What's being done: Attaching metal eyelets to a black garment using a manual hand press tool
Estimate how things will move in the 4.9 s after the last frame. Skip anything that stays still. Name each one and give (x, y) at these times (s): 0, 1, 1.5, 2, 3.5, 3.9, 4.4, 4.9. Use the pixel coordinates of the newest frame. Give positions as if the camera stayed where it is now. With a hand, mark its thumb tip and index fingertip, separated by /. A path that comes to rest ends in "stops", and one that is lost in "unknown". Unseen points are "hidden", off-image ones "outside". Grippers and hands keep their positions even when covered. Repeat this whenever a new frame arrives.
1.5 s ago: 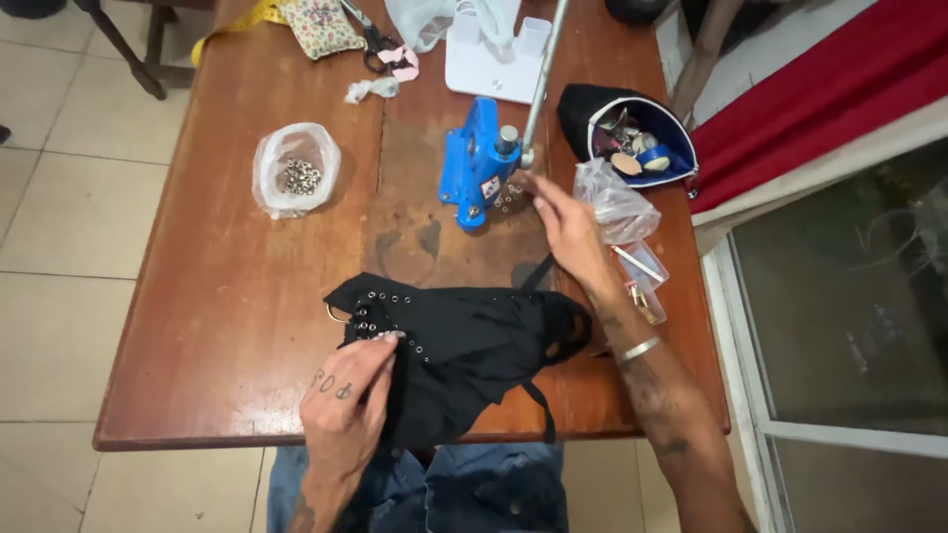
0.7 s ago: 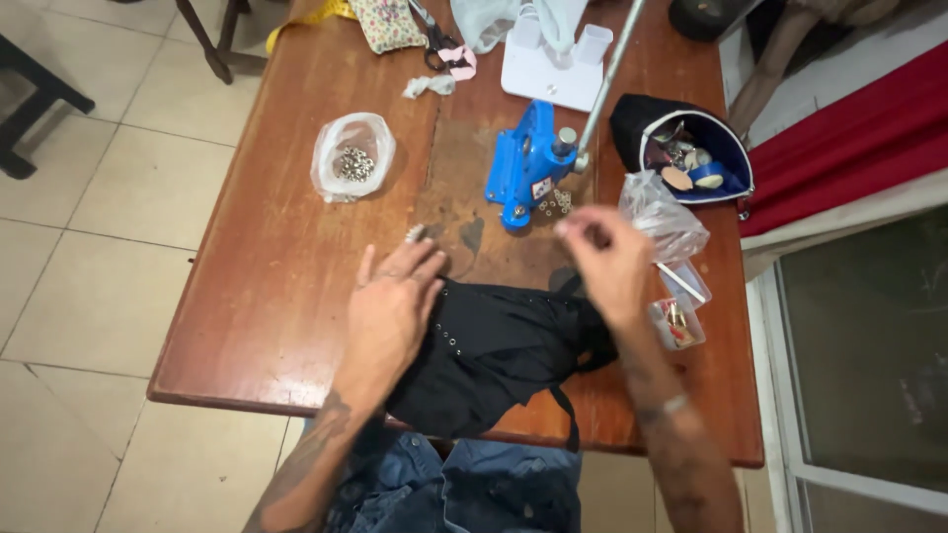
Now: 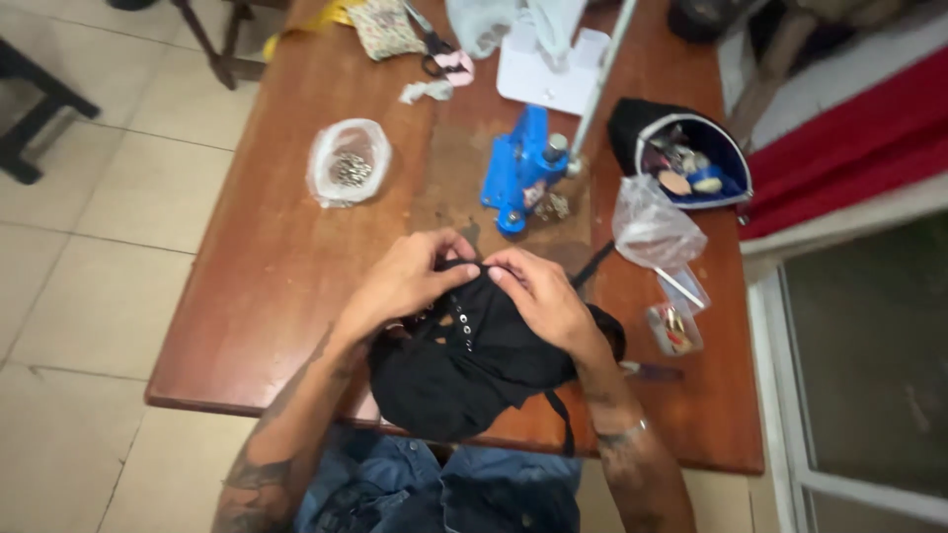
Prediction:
black garment with eyelets: (474, 355) (459, 367) (454, 372) (464, 369) (467, 355) (473, 342) stops
left hand: (475, 277)/(471, 260) (446, 299)/(443, 292) (445, 311)/(444, 302) (444, 314)/(445, 302) (493, 262)/(493, 259) (504, 241)/(503, 245) (512, 216)/(507, 226) (508, 212)/(503, 223)
right hand: (493, 271)/(486, 264) (466, 276)/(466, 268) (357, 184)/(352, 183) (512, 245)/(513, 238) (516, 257)/(507, 258) (528, 242)/(525, 238) (532, 210)/(530, 207) (525, 207)/(528, 204)

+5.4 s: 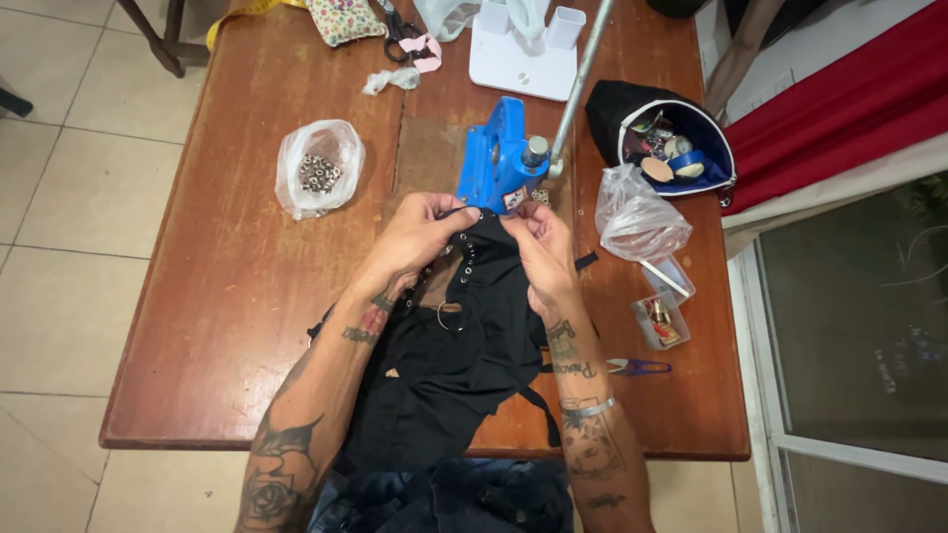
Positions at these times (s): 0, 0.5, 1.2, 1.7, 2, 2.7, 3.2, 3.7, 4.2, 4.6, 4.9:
left hand: (477, 217)/(470, 227) (479, 221)/(468, 229) (492, 227)/(494, 215) (494, 226)/(490, 215) (493, 228)/(490, 215) (492, 228)/(488, 215) (494, 228)/(491, 214) (494, 224)/(494, 209) (490, 216)/(498, 205) stops
right hand: (494, 211)/(502, 207) (494, 226)/(500, 219) (507, 231)/(517, 211) (590, 204)/(595, 192) (587, 215)/(595, 209) (601, 224)/(605, 198) (535, 220)/(540, 209) (500, 216)/(509, 218) (504, 229)/(496, 213) (502, 232)/(495, 215) (506, 222)/(505, 217)

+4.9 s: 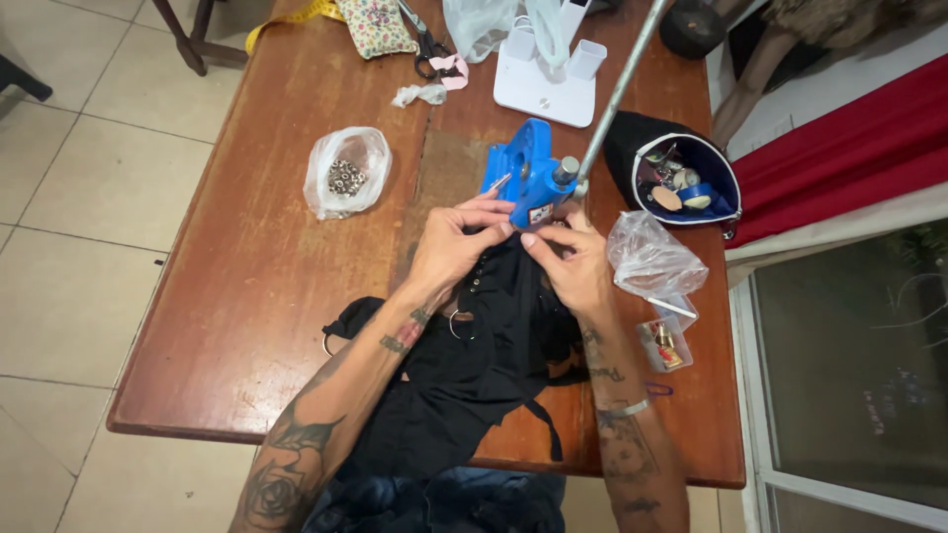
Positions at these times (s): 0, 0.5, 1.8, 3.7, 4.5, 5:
metal lever of the blue hand press: (621, 86) (621, 86) (621, 86) (664, 119) (554, 293) (631, 73)
right hand: (523, 237)/(523, 232) (513, 236)/(528, 234) (515, 232)/(526, 231) outside/(797, 148) (527, 490)/(501, 463) outside

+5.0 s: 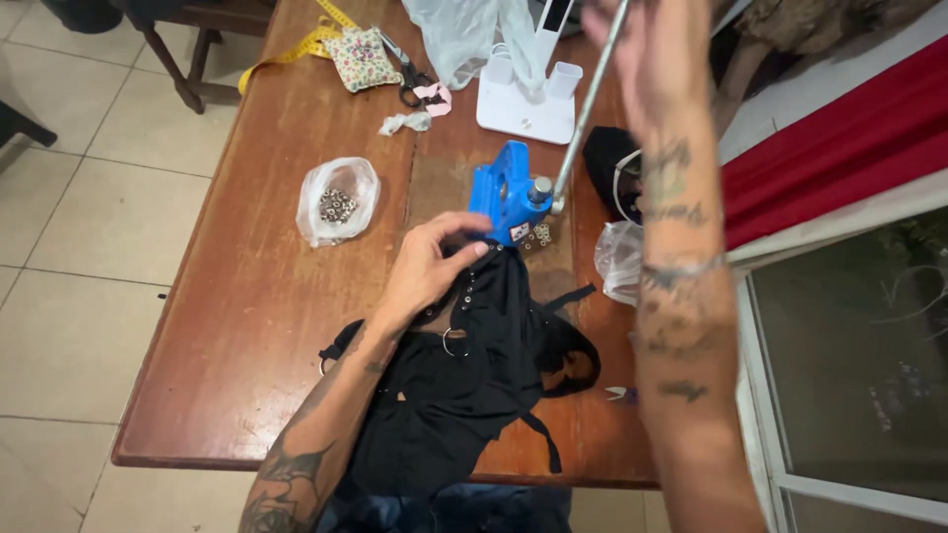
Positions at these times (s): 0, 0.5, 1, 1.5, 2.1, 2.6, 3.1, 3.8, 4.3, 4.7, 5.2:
black garment with eyelets: (459, 373) (459, 370) (447, 377) (445, 410) (441, 416) (444, 419) (443, 419) (449, 424) (456, 415) (454, 406) (450, 386)
metal lever of the blue hand press: (592, 92) (570, 152) stops
left hand: (488, 249)/(496, 226) (483, 240)/(471, 230) (461, 267)/(462, 261) (460, 356)/(465, 353) (437, 358)/(446, 368) (436, 371)/(452, 381) (431, 366)/(451, 378) (438, 367)/(436, 375) (439, 357)/(437, 359) (441, 345)/(436, 346) (441, 305)/(434, 296)
right hand: outside (508, 244)/(510, 235) (496, 265)/(498, 259) (507, 351)/(515, 307) (469, 366)/(488, 334) (468, 373)/(495, 340) (462, 373)/(490, 341) (526, 382)/(526, 345) (552, 347)/(549, 343) (539, 325)/(541, 324) (521, 303)/(529, 300)

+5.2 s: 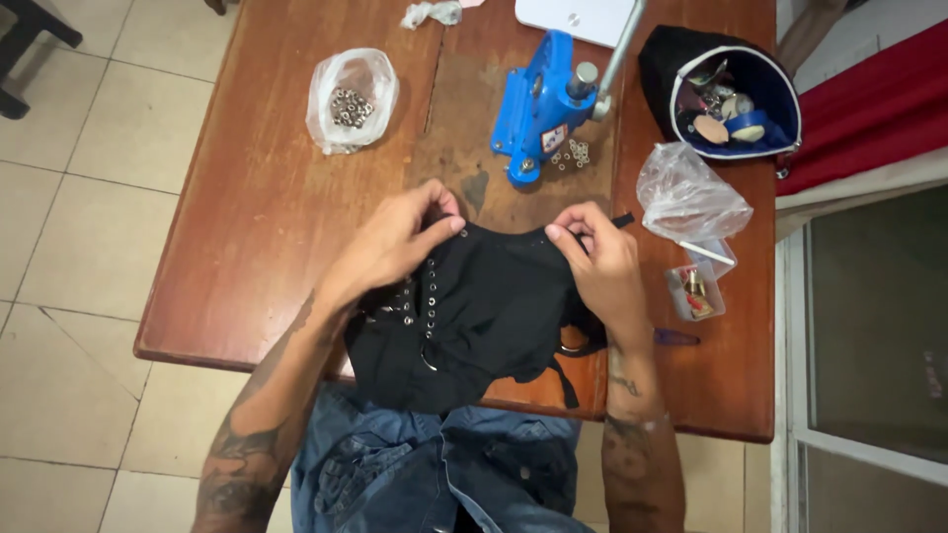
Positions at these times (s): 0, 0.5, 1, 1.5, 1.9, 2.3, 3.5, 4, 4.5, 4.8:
black garment with eyelets: (467, 311) (469, 317) (471, 321) (474, 323) (474, 327) (476, 324) (457, 335) (465, 340) (467, 336) (467, 318)
left hand: (462, 225)/(454, 215) (454, 230)/(452, 223) (458, 246)/(457, 239) (463, 257)/(463, 252) (464, 268)/(464, 261) (472, 277)/(491, 260) (458, 278)/(461, 263) (482, 296)/(490, 267) (474, 290)/(471, 287) (494, 245)/(494, 240)
right hand: (549, 229)/(558, 226) (568, 233)/(573, 228) (577, 237)/(585, 229) (584, 245)/(594, 235) (592, 248)/(604, 237) (600, 246)/(615, 236) (524, 266)/(518, 281) (502, 296)/(500, 290) (505, 290)/(502, 278) (516, 241)/(515, 231)

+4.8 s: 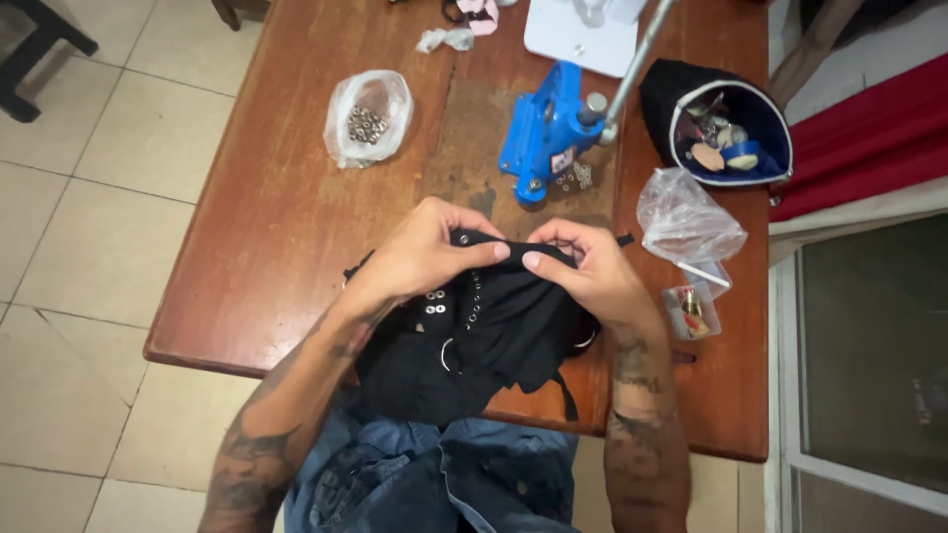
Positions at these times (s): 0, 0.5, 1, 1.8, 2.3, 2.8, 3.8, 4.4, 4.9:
black garment with eyelets: (474, 329) (461, 342) (468, 336) (482, 329) (483, 327) (484, 326) (482, 328) (480, 321) (486, 301)
left hand: (503, 258)/(503, 254) (478, 264)/(471, 260) (475, 264)/(459, 261) (482, 258)/(480, 255) (483, 258)/(482, 253) (484, 259)/(483, 255) (480, 256)/(483, 249) (509, 216)/(509, 231) (530, 179)/(526, 185)
right hand: (524, 255)/(522, 246) (371, 131)/(364, 128) (373, 147)/(362, 139) (579, 188)/(591, 177) (573, 207)/(580, 203) (600, 204)/(601, 193) (548, 203)/(571, 182) (536, 230)/(526, 227) (545, 184)/(543, 186)

